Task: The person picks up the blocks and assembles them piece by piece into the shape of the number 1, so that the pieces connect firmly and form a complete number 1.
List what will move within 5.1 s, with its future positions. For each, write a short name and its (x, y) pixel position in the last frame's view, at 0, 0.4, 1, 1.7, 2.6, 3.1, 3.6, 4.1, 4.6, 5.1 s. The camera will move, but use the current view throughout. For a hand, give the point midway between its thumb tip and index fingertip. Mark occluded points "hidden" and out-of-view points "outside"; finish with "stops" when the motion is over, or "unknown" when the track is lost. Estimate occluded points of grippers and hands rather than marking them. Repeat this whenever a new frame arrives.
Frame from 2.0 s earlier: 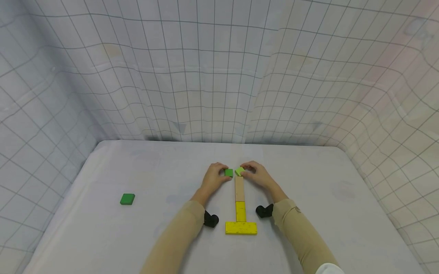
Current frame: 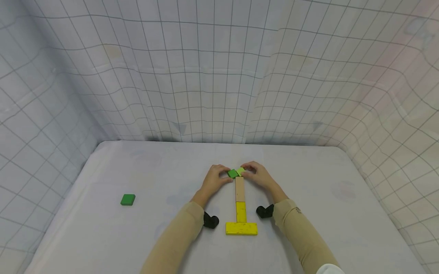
left hand: (225, 175) (225, 174) (226, 174) (226, 174) (226, 174) (225, 173) (220, 172) (186, 174) (144, 182) (125, 190)

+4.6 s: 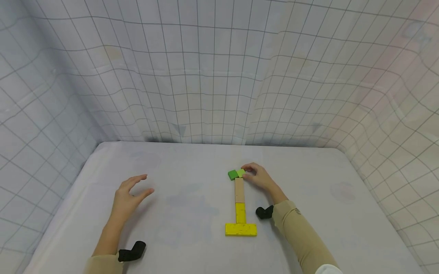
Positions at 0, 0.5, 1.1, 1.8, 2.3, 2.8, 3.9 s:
dark green square block: (127, 200) (127, 200) (127, 200) (128, 200) (127, 200) (127, 199) (168, 176)
left hand: (144, 183) (124, 191) (122, 197) (123, 198) (122, 199) (122, 197) (163, 177)

